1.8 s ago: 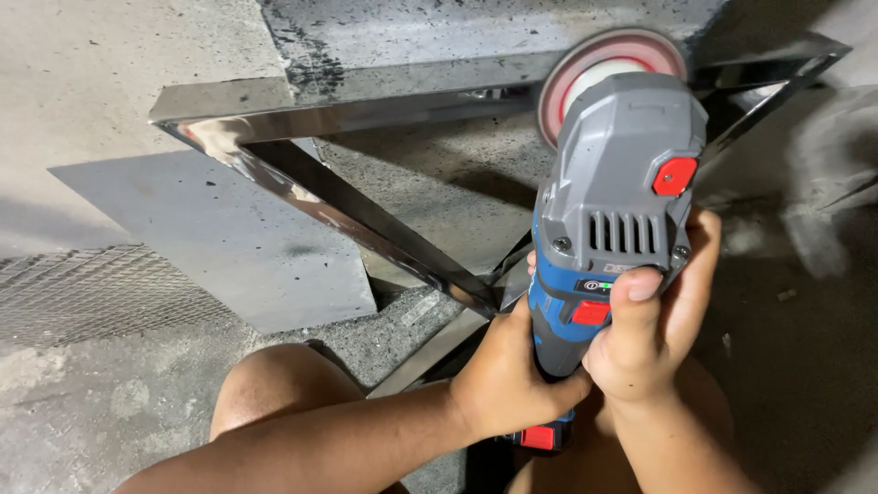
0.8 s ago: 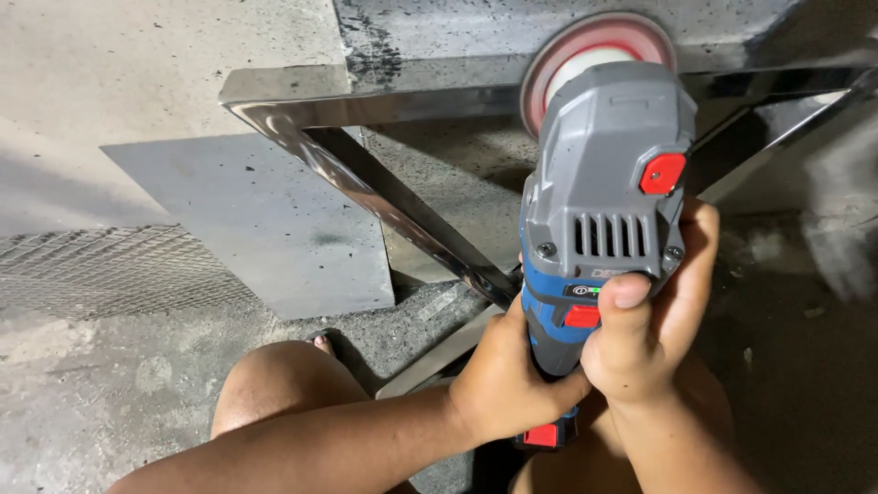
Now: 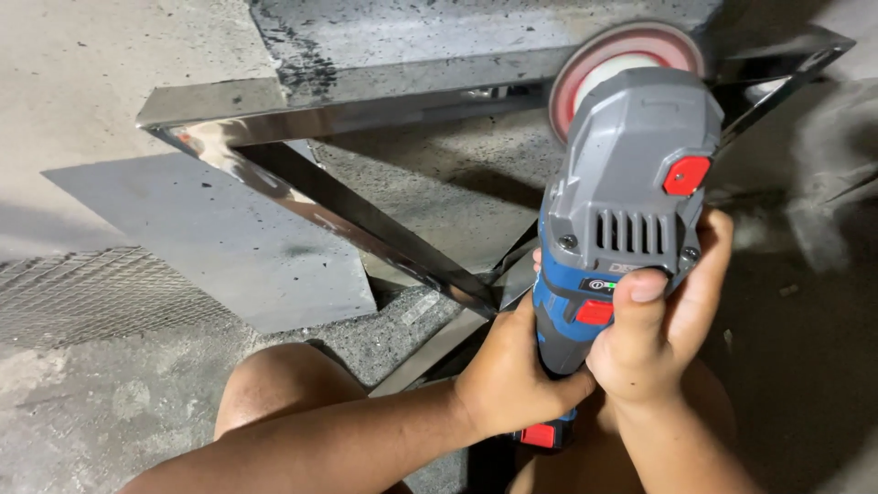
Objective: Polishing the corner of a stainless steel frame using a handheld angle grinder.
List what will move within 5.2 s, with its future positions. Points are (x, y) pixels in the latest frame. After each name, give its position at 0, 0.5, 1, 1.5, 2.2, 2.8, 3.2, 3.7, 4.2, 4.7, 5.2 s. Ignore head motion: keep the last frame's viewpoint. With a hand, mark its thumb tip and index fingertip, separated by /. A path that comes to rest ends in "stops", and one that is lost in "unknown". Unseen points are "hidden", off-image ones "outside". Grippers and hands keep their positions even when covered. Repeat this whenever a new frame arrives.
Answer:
blue and gray angle grinder: (617, 231) (603, 232) (638, 225) (621, 227) (667, 219) (715, 223) (658, 247) (628, 240) (609, 236) (634, 230) (612, 233)
left hand: (592, 366)/(585, 293) (590, 361)/(578, 291) (599, 366)/(592, 285) (595, 362)/(589, 290) (601, 370)/(590, 271) (634, 364)/(607, 293) (621, 371)/(599, 294) (607, 368)/(586, 303) (603, 362)/(585, 299) (611, 363)/(593, 297) (604, 359)/(588, 294)
right hand: (640, 276)/(667, 207) (630, 280)/(651, 210) (664, 268)/(691, 199) (647, 270)/(673, 199) (697, 256)/(724, 194) (796, 281)/(775, 197) (706, 304)/(748, 211) (657, 293)/(686, 238) (640, 288)/(670, 237) (663, 280)/(690, 230) (647, 282)/(676, 228)

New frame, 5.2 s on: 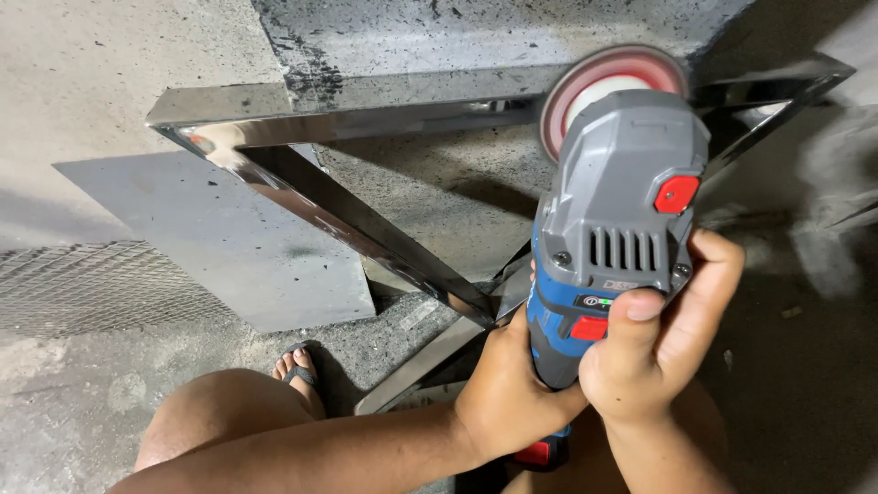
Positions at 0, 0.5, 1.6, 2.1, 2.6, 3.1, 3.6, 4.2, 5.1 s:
blue and gray angle grinder: (610, 247) (634, 241) (618, 237) (645, 235) (625, 241) (638, 241) (641, 240) (642, 241) (596, 248)
left hand: (599, 373)/(585, 307) (608, 375)/(590, 301) (604, 366)/(585, 297) (616, 365)/(601, 296) (609, 367)/(592, 300) (613, 369)/(600, 300) (618, 367)/(598, 296) (619, 368)/(597, 296) (592, 365)/(575, 307)
right hand: (641, 297)/(674, 245) (665, 290)/(692, 241) (653, 287)/(683, 232) (682, 286)/(706, 236) (660, 290)/(690, 235) (673, 289)/(700, 242) (676, 287)/(704, 239) (679, 290)/(707, 230) (618, 301)/(662, 228)

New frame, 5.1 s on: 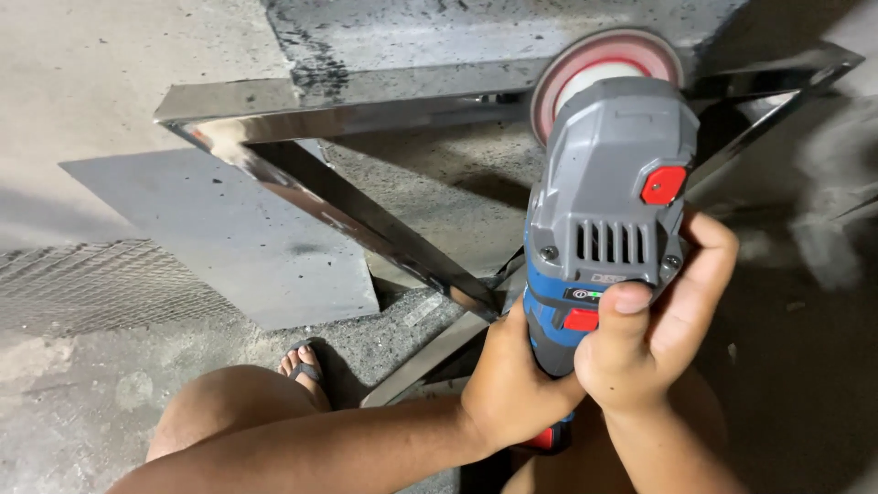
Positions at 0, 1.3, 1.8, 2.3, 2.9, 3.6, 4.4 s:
blue and gray angle grinder: (601, 240) (641, 238) (621, 240) (571, 242) (590, 239) (625, 246) (582, 253)
left hand: (598, 357)/(579, 299) (603, 374)/(586, 291) (602, 368)/(585, 299) (576, 367)/(551, 303) (575, 375)/(551, 307) (569, 395)/(556, 312) (551, 378)/(551, 316)
right hand: (625, 292)/(668, 219) (677, 288)/(690, 235) (648, 289)/(677, 238) (586, 297)/(628, 239) (621, 293)/(648, 240) (528, 303)/(757, 226) (504, 291)/(676, 202)

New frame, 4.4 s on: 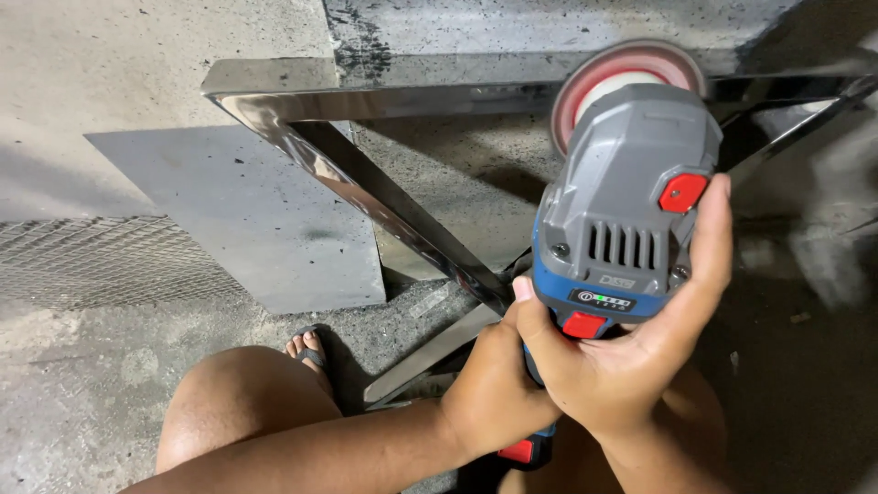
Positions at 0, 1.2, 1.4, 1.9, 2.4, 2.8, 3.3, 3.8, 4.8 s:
blue and gray angle grinder: (612, 247) (619, 238) (598, 235) (615, 234) (604, 236) (592, 237) (599, 238) (669, 246) (610, 240)
left hand: (570, 371)/(572, 309) (580, 370)/(571, 307) (572, 364)/(576, 300) (576, 365)/(568, 291) (579, 364)/(577, 301) (572, 361)/(571, 302) (569, 365)/(576, 313) (597, 382)/(587, 307) (588, 367)/(575, 302)
right hand: (533, 281)/(721, 198) (542, 271)/(731, 187) (522, 278)/(710, 175) (531, 274)/(726, 177) (527, 275)/(713, 180) (517, 279)/(699, 176) (514, 299)/(723, 183) (675, 295)/(650, 230) (600, 283)/(639, 211)

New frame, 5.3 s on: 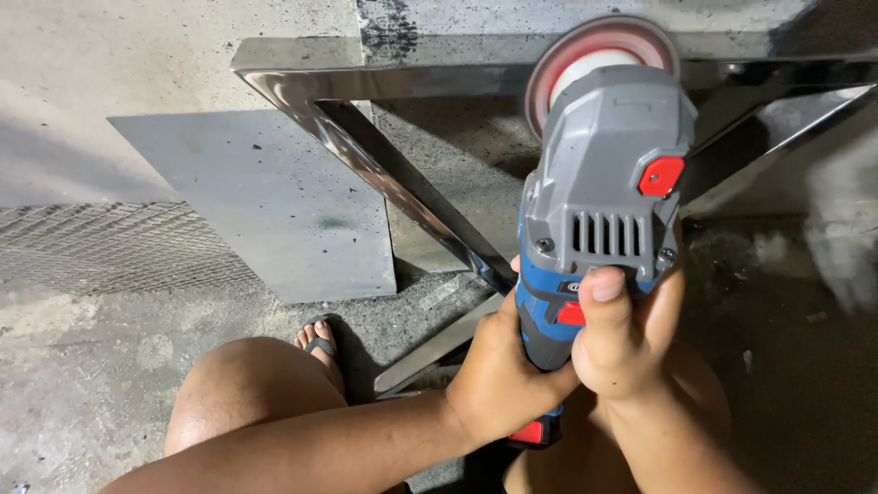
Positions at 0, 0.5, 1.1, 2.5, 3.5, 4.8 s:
blue and gray angle grinder: (597, 231) (635, 225) (620, 221) (616, 214) (727, 242) (714, 241)
left hand: (585, 355)/(567, 294) (605, 357)/(586, 296) (595, 352)/(577, 281) (602, 356)/(577, 277) (652, 389)/(620, 298) (662, 353)/(643, 279)
right hand: (595, 276)/(619, 204) (634, 265)/(675, 193) (620, 264)/(653, 200) (623, 259)/(627, 194) (809, 293)/(667, 242) (622, 267)/(862, 180)

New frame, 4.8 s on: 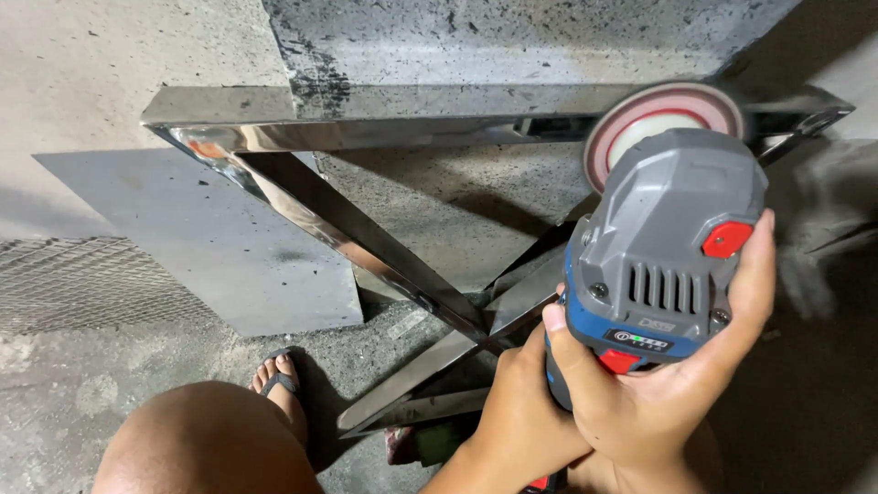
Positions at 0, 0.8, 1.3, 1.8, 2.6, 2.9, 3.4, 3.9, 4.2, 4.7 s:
blue and gray angle grinder: (649, 280) (609, 274) (647, 271) (622, 269) (607, 271) (638, 271) (607, 274) (644, 276) (626, 279) (564, 279)
left hand: (608, 391)/(590, 313) (588, 385)/(570, 326) (594, 385)/(579, 315) (598, 382)/(562, 287) (597, 380)/(578, 335) (608, 388)/(587, 307) (601, 381)/(592, 341) (618, 394)/(600, 327) (618, 389)/(604, 343) (584, 379)/(576, 368)
right hand: (561, 308)/(769, 228) (520, 312)/(710, 214) (557, 295)/(757, 218) (534, 305)/(729, 206) (523, 311)/(711, 205) (549, 303)/(749, 211) (528, 312)/(713, 208) (559, 309)/(750, 217) (547, 314)/(733, 218) (492, 324)/(651, 207)

